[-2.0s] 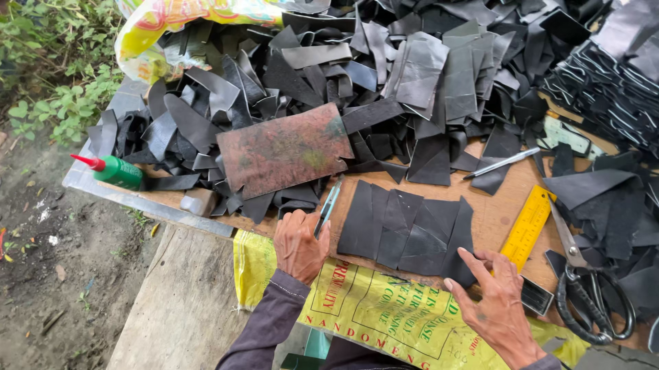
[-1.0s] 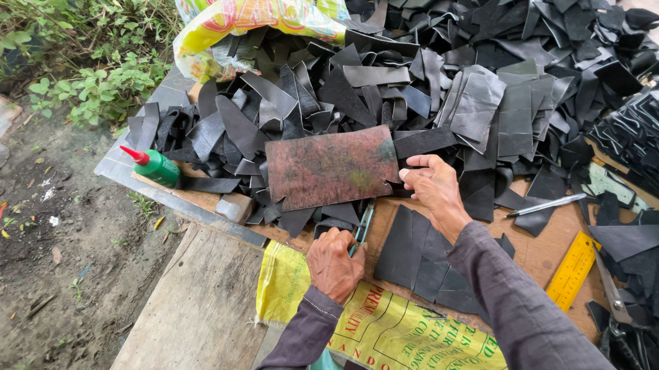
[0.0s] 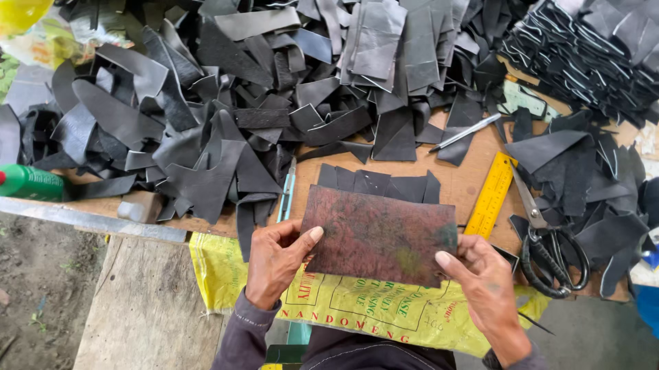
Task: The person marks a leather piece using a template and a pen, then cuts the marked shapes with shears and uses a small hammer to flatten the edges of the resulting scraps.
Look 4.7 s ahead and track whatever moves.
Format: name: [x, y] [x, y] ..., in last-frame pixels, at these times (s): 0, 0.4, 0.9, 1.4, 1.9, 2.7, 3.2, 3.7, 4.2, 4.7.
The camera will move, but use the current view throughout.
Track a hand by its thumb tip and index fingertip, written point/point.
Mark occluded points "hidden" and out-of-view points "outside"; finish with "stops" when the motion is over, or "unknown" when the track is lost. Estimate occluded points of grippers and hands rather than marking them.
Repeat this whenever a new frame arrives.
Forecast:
reddish-brown rectangular template: [379, 236] [374, 217] stops
left hand: [320, 230]/[316, 238] [324, 211]/[311, 202] [320, 208]/[310, 205] [321, 206]/[308, 199] [322, 206]/[309, 199] [314, 209]/[314, 181] [317, 220]/[319, 183] [317, 223]/[320, 187] [312, 252]/[308, 236] [312, 252]/[307, 239]
right hand: [444, 254]/[448, 238] [430, 233]/[440, 207] [430, 239]/[435, 212] [430, 238]/[434, 212] [441, 236]/[437, 215] [429, 244]/[434, 214] [426, 247]/[436, 218] [362, 233]/[362, 197] [349, 234]/[349, 195] [352, 232]/[350, 199]

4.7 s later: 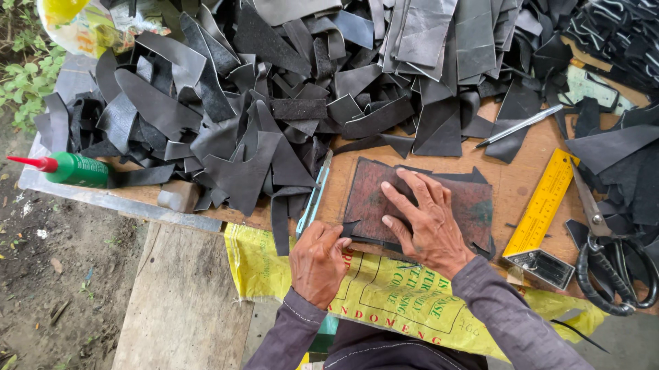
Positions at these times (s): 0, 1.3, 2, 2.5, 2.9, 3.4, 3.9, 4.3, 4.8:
tapered black leather piece: [478, 175] [478, 175] [478, 175] [478, 175] [478, 175] [478, 175] [489, 221] stops
left hand: [345, 239]/[340, 226] [395, 218]/[440, 206] [415, 231]/[438, 208] [417, 230]/[451, 197] [416, 233]/[448, 204] stops
right hand: [387, 221]/[386, 186] [470, 270]/[514, 214] [475, 267]/[507, 213] [491, 242]/[512, 205] [493, 243]/[507, 215] [496, 245]/[507, 224] [498, 244]/[507, 226] [498, 246]/[508, 227] [496, 247]/[502, 234]

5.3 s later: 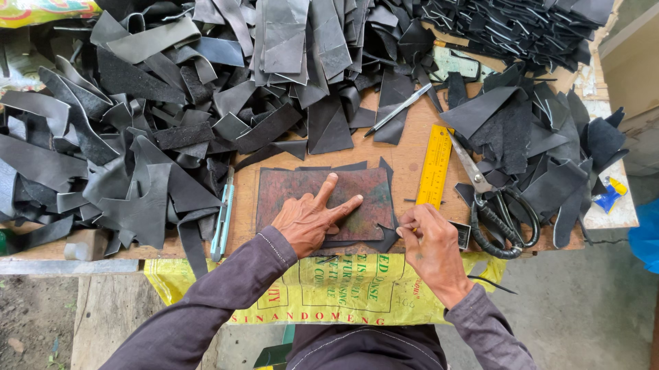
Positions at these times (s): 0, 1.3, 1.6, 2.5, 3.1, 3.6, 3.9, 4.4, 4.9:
reddish-brown rectangular template: [324, 205] [323, 204] [322, 204] [313, 203] [308, 204] [310, 206] [312, 203] [320, 203] [324, 204]
tapered black leather piece: [390, 210] [387, 210] [387, 209] [385, 165] stops
left hand: [334, 227]/[360, 198] [333, 228]/[360, 198] [332, 227]/[359, 198] [319, 217]/[332, 183] [263, 221]/[253, 203] [277, 194]/[271, 164] [289, 207]/[291, 160] [291, 203]/[286, 162] [282, 180]/[286, 163]
right hand: [400, 231]/[407, 223] [395, 242]/[396, 214] [394, 241]/[395, 214] [352, 229]/[338, 180] [335, 222]/[324, 176] [338, 225]/[310, 175] [337, 222]/[315, 177] [342, 222]/[330, 188] [344, 221]/[333, 184]

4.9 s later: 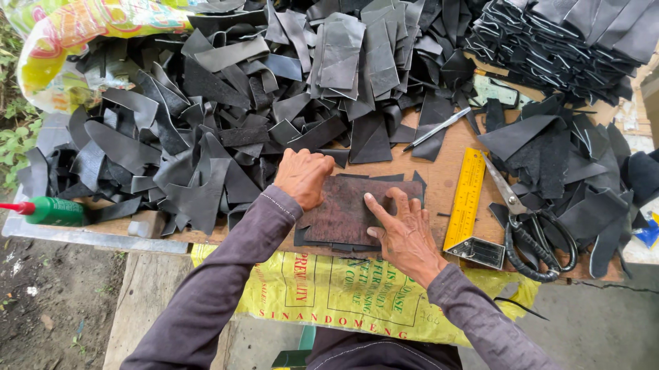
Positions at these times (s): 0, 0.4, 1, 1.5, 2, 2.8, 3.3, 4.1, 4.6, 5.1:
reddish-brown rectangular template: [360, 211] [360, 207] [368, 153] [329, 27] [308, 37] stops
black-handled shears: [519, 213] [519, 213] [519, 213] [519, 213] [519, 213] [517, 205] [562, 193] [563, 178] stops
left hand: [320, 190]/[326, 175] [334, 186]/[327, 167] [314, 151]/[321, 141] [307, 54]/[303, 42] [323, 142]/[324, 133] [362, 284]/[365, 265] [367, 287]/[370, 271] [359, 280]/[363, 265] [322, 244]/[329, 229] [307, 204]/[316, 197]
right hand: [376, 233]/[368, 197] [376, 232]/[370, 196] [498, 214]/[494, 192] [432, 269]/[433, 243] [440, 264]/[440, 243] [535, 247]/[545, 212] [565, 238]/[591, 228] [389, 171]/[390, 163] [303, 147]/[293, 131] [325, 144]/[321, 142]

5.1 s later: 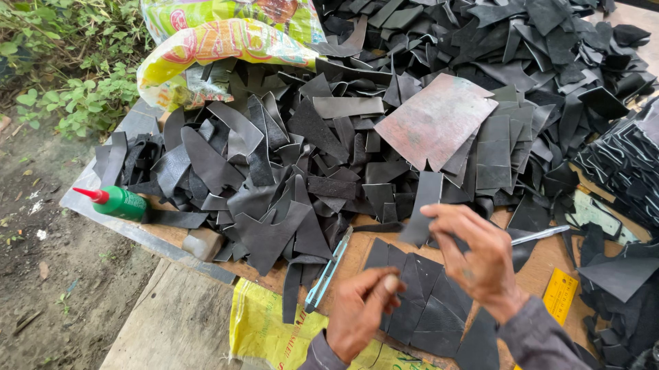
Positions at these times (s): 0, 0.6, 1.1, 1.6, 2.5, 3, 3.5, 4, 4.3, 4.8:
black rectangular leather strip: [423, 209] [417, 245] [422, 258] [406, 220] [424, 224] [442, 221] [450, 220] [446, 214] [439, 202] [441, 196]
grey-black leather strip: [348, 106] [348, 106] [351, 99] [349, 67] [427, 220] [447, 217] [456, 215] [451, 208] [443, 195] [444, 189]
left hand: [393, 281]/[399, 273] [408, 278]/[411, 266] [358, 109]/[361, 91] [350, 79]/[350, 58] [436, 193]/[447, 185] [459, 173]/[469, 166] [464, 174]/[472, 170] [461, 165]/[465, 163] [458, 164]/[461, 163] [450, 183]/[459, 164]
right hand: [434, 229]/[433, 228] [433, 227]/[439, 199] [428, 239]/[426, 229] [424, 221]/[424, 198] [416, 259]/[404, 242] [448, 251]/[426, 243] [453, 245]/[432, 236] [466, 220]/[444, 226] [454, 217]/[435, 226] [447, 215]/[441, 226]

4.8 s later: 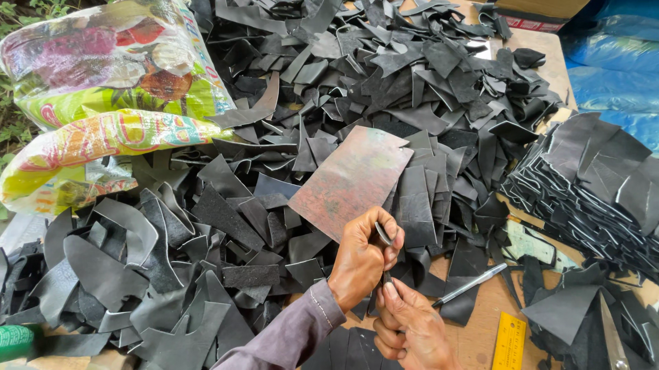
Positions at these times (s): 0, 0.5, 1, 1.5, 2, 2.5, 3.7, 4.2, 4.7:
black rectangular leather strip: [384, 262] [358, 248] [358, 242] [356, 242] [356, 241] [354, 234] [358, 213] [351, 202] [353, 201]
grey-black leather strip: [383, 259] [357, 245] [357, 239] [355, 239] [355, 239] [354, 231] [357, 210] [350, 200] [352, 198]
long narrow black leather strip: hidden hidden [423, 85] [418, 89] [404, 141] [398, 204] [373, 209] stops
left hand: [388, 252]/[392, 235] [353, 205]/[362, 198] [350, 210]/[362, 197] [349, 213]/[361, 198] [360, 197]/[362, 195] [355, 202]/[357, 187] [372, 192]/[364, 183] [368, 191]/[361, 191] [369, 189]/[363, 191]
right hand: [391, 286]/[386, 301] [439, 165]/[439, 163] [414, 99]/[435, 86] [418, 99]/[424, 95] [414, 182]/[405, 156] [404, 241]/[392, 215] [449, 152]/[449, 145] [420, 93]/[401, 70] [401, 99]/[395, 79]

